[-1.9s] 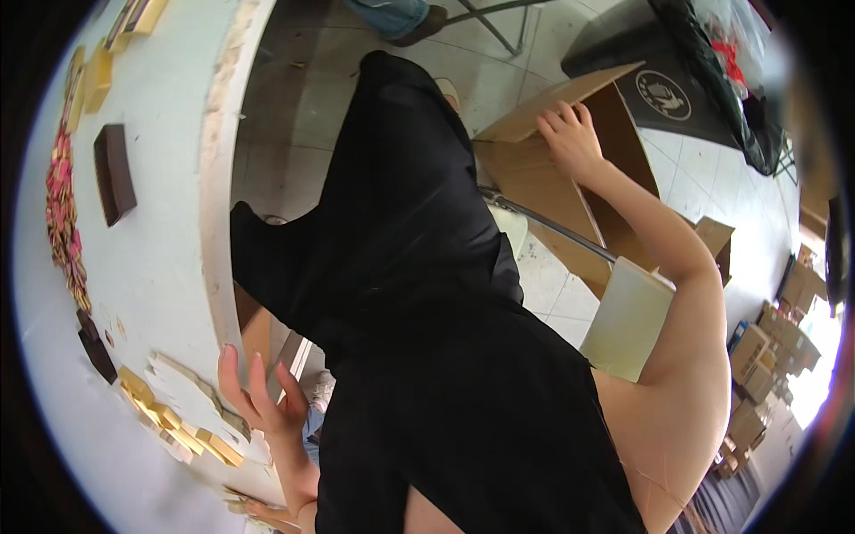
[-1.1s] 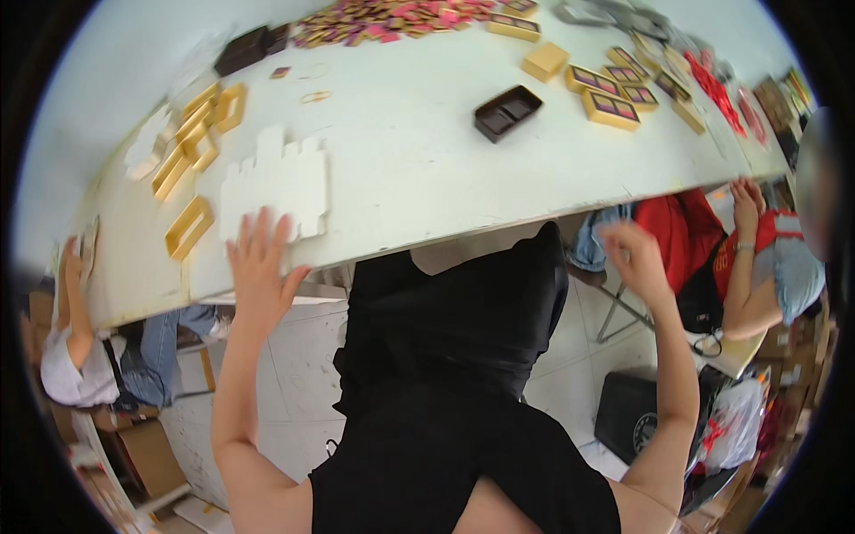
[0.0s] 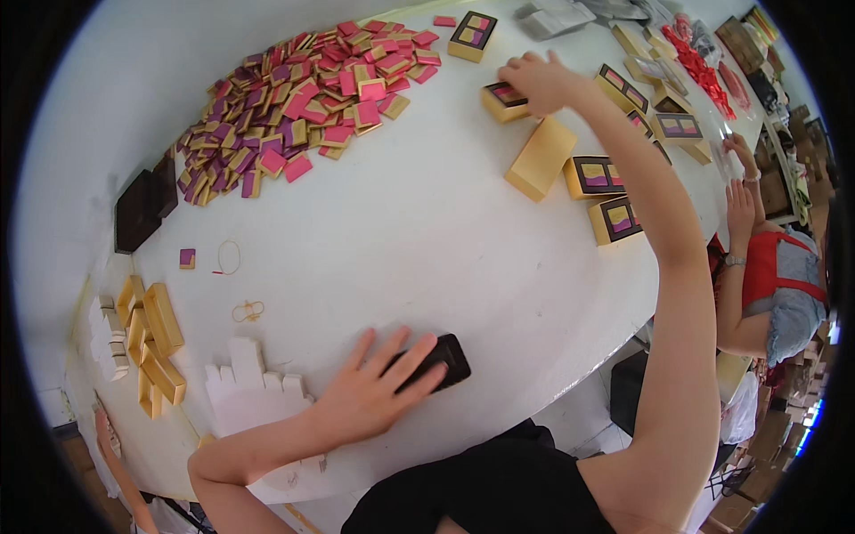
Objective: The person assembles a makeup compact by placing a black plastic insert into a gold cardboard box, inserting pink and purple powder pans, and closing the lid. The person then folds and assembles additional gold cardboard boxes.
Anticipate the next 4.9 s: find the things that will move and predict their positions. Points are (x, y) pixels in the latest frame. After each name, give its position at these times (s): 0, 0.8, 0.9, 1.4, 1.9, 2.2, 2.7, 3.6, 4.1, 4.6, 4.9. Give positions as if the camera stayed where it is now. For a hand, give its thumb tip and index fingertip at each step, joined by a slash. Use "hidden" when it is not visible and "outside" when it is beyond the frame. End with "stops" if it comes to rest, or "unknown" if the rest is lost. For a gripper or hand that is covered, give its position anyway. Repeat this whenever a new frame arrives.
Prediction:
stack of black plastic inserts: (434, 366) (434, 366) (434, 366) (442, 318) (461, 359) (409, 344) (407, 326) (460, 331) (446, 341) (441, 340) (464, 316)
gold cardboard box: (209, 445) (209, 445) (209, 445) (209, 445) (209, 445) (209, 445) (166, 381) (156, 385) (150, 369) (139, 360) (282, 398)
gold cardboard box: (147, 397) (147, 397) (147, 397) (147, 397) (147, 397) (147, 397) (147, 397) (147, 397) (142, 360) (186, 381) (256, 404)
filled gold compact box: (541, 158) (484, 149) (458, 159) (361, 206) (564, 176) stops
filled gold compact box: (510, 99) (608, 112) (616, 146) stops
left hand: (406, 393)/(433, 362) (465, 134)/(468, 137) (428, 137)/(446, 156) (336, 189)/(347, 205) (376, 303)/(362, 269) (215, 422)/(182, 402) (186, 394)/(162, 388) (167, 398)/(141, 361) (157, 373)/(141, 346) (147, 370)/(127, 351) (275, 417)/(248, 374)
right hand: (531, 112)/(493, 73) (576, 153)/(573, 116) (576, 178)/(574, 137) (465, 302)/(441, 282) (500, 310)/(497, 311) (462, 289)/(464, 304) (460, 285)/(448, 291) (495, 329)/(489, 295) (461, 345)/(466, 310) (458, 346)/(461, 315) (471, 331)/(488, 298)

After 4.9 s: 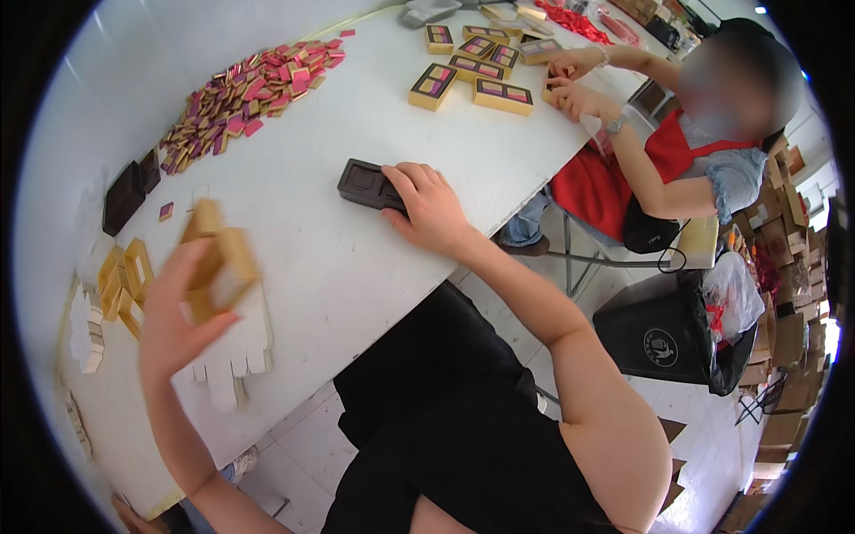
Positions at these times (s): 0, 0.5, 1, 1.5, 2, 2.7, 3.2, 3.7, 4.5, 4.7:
stack of black plastic inserts: (373, 186) (376, 185) (382, 181) (346, 209) (342, 93) (354, 91) (354, 91) (354, 91) (364, 86) (320, 105)
black plastic insert: hidden hidden hidden (360, 211) (449, 150) (289, 206) (290, 214) (288, 213) (317, 211) (298, 237)
gold cardboard box: (227, 274) (308, 210) (310, 205) (301, 189) (301, 189) (294, 215) (295, 222) (291, 219) (324, 214) (310, 238)
gold cardboard box: (202, 231) (268, 184) (263, 185) (265, 194) stops
left hand: (222, 312)/(200, 242) (310, 238)/(295, 180) (319, 238)/(294, 172) (333, 236)/(297, 171) (320, 104)/(305, 89) (311, 238)/(278, 177) (312, 239)/(288, 193) (314, 236)/(295, 195) (351, 246)/(341, 198) (302, 224)/(263, 177)
right hand: (389, 213)/(388, 169) (393, 215)/(395, 168) (394, 217)/(399, 164) (363, 257)/(370, 190) (448, 175)/(465, 154) (339, 202)/(306, 199) (330, 216)/(300, 213) (325, 210)/(302, 195) (363, 88)/(362, 67) (328, 115)/(313, 101)

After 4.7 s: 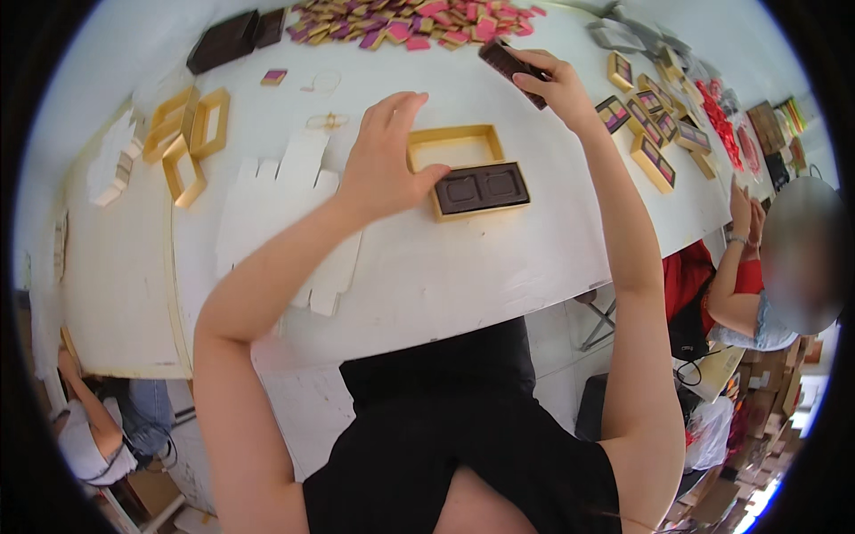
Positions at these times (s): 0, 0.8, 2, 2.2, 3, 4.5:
stack of black plastic inserts: (513, 69) (399, 82) (408, 75) stops
black plastic insert: hidden (496, 78) (459, 138) (457, 136) (438, 121) (438, 121)
gold cardboard box: (454, 146) (454, 146) (458, 146) (456, 145) (440, 126) (440, 126)
left hand: (446, 174)/(435, 105) (396, 86)/(357, 67) (417, 130)/(425, 119) (423, 134)/(424, 120) (461, 204)/(460, 132) (470, 196)/(471, 120)
right hand: (514, 83)/(505, 60) (512, 105)/(502, 79) (477, 119)/(471, 116) (497, 125)/(498, 104) (479, 53)/(477, 37) (433, 25)/(427, 18)

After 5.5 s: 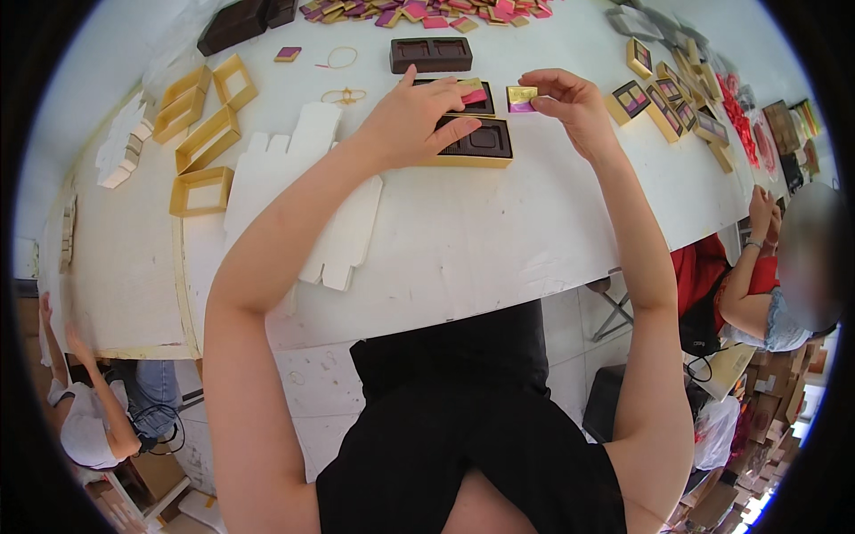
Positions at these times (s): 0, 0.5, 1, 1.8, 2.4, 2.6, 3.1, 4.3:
black plastic insert: (478, 138) (478, 138) (439, 133) (482, 153) (496, 144) (498, 142) (477, 126) (464, 105)
black plastic insert: (457, 96) (457, 96) (472, 93) (447, 90) (455, 75) (441, 67) (447, 71) (590, 73)
gold cardboard box: (477, 144) (477, 144) (435, 139) (478, 158) (494, 151) (496, 149) (478, 133) (467, 112)
gold cardboard box: (457, 101) (457, 101) (473, 97) (448, 97) (456, 85) (443, 78) (445, 75) (587, 77)
pink and gold powder pan: (472, 91) hidden hidden hidden hidden hidden hidden (598, 83)
purple and gold powder pan: (521, 99) (512, 81) (434, 79) (452, 75) (464, 73) (445, 71) (440, 71) (583, 64)
left hand: (474, 142)/(474, 100) (482, 137)/(484, 75) (430, 169)/(426, 64) (435, 168)/(429, 62) (472, 168)/(465, 124) (470, 164)/(463, 111) (461, 149)/(449, 99) (449, 134)/(423, 102)
right hand: (535, 102)/(524, 81) (522, 84)/(516, 66) (439, 121)/(430, 99) (489, 94)/(457, 77) (475, 80)/(471, 68) (460, 82)/(455, 73) (472, 94)/(453, 76) (493, 119)/(483, 92)

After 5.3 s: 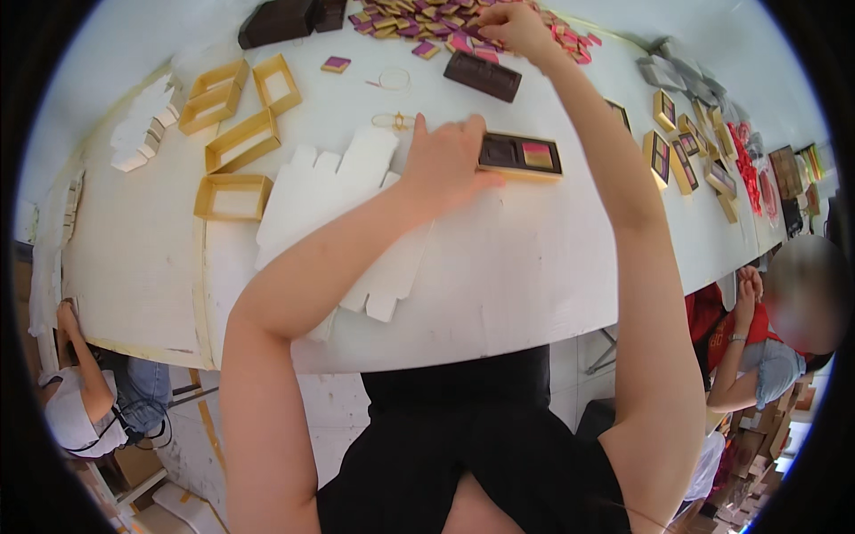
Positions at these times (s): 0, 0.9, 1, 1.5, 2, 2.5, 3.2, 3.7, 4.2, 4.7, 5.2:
black plastic insert: (517, 154) (494, 148) (497, 148) (497, 142) (627, 158) stops
gold cardboard box: (517, 159) (498, 154) (501, 154) (499, 147) (622, 163) stops
pink and gold powder pan: (537, 155) hidden hidden hidden (637, 172) stops
purple and gold powder pan: hidden (497, 140) (494, 143) (483, 146) (619, 147) stops
left hand: (492, 182)/(470, 130) (487, 175)/(472, 127) (487, 175)/(472, 128) (492, 171)/(471, 132) (499, 158)/(491, 112) (361, 359)/(356, 348) (399, 267)/(388, 256) (384, 282)/(374, 276) (422, 265)/(413, 255) stops
right hand: (475, 37)/(473, 27) (511, 143)/(511, 127) (510, 145)/(502, 125) (477, 192)/(487, 151) (547, 232)/(550, 211) (523, 259)/(523, 247) (531, 264)/(525, 251) (548, 256)/(540, 246) (533, 272)/(530, 264) (523, 268)/(523, 259) (526, 267)/(525, 258)

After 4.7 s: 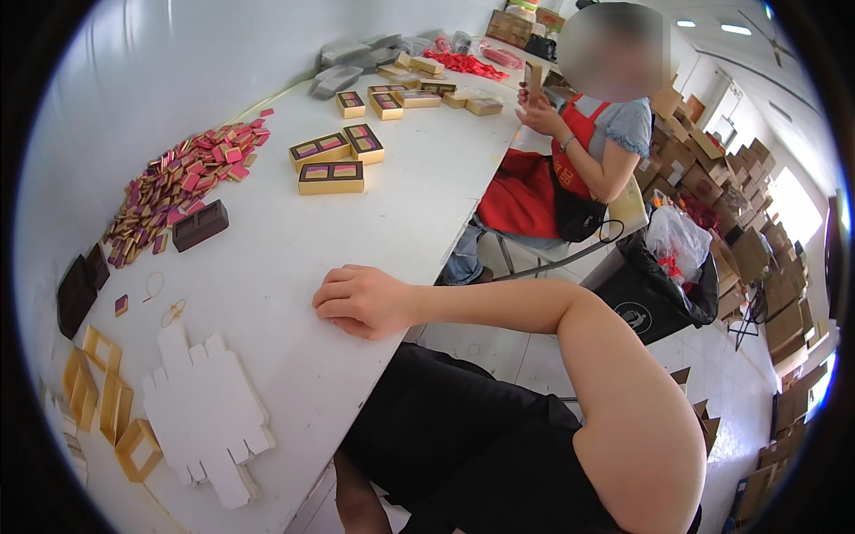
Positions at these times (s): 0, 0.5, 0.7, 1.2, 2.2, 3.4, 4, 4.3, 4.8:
stack of flat white box blanks: (206, 409) (206, 409) (206, 409) (206, 409) (206, 409) (170, 395) (249, 419) stops
knotted yellow rubber band: (172, 312) (172, 312) (172, 312) (172, 312) (172, 312) (172, 312) (172, 312) (172, 312) (163, 276)
left hand: (327, 387)/(315, 388) (329, 387)/(317, 388) (328, 392)/(315, 391) (332, 363)/(319, 364) (373, 467)/(350, 434) (222, 415)/(191, 397) (254, 469)/(207, 462) (260, 465)/(213, 462) (251, 470)/(210, 471)
right hand: (339, 321)/(328, 317) (340, 319)/(329, 315) (338, 311)/(326, 311) (343, 286)/(327, 290) (326, 269)/(313, 270) (304, 302)/(285, 294) (252, 348)/(229, 340) (198, 303)/(187, 292) (163, 277)/(170, 270)

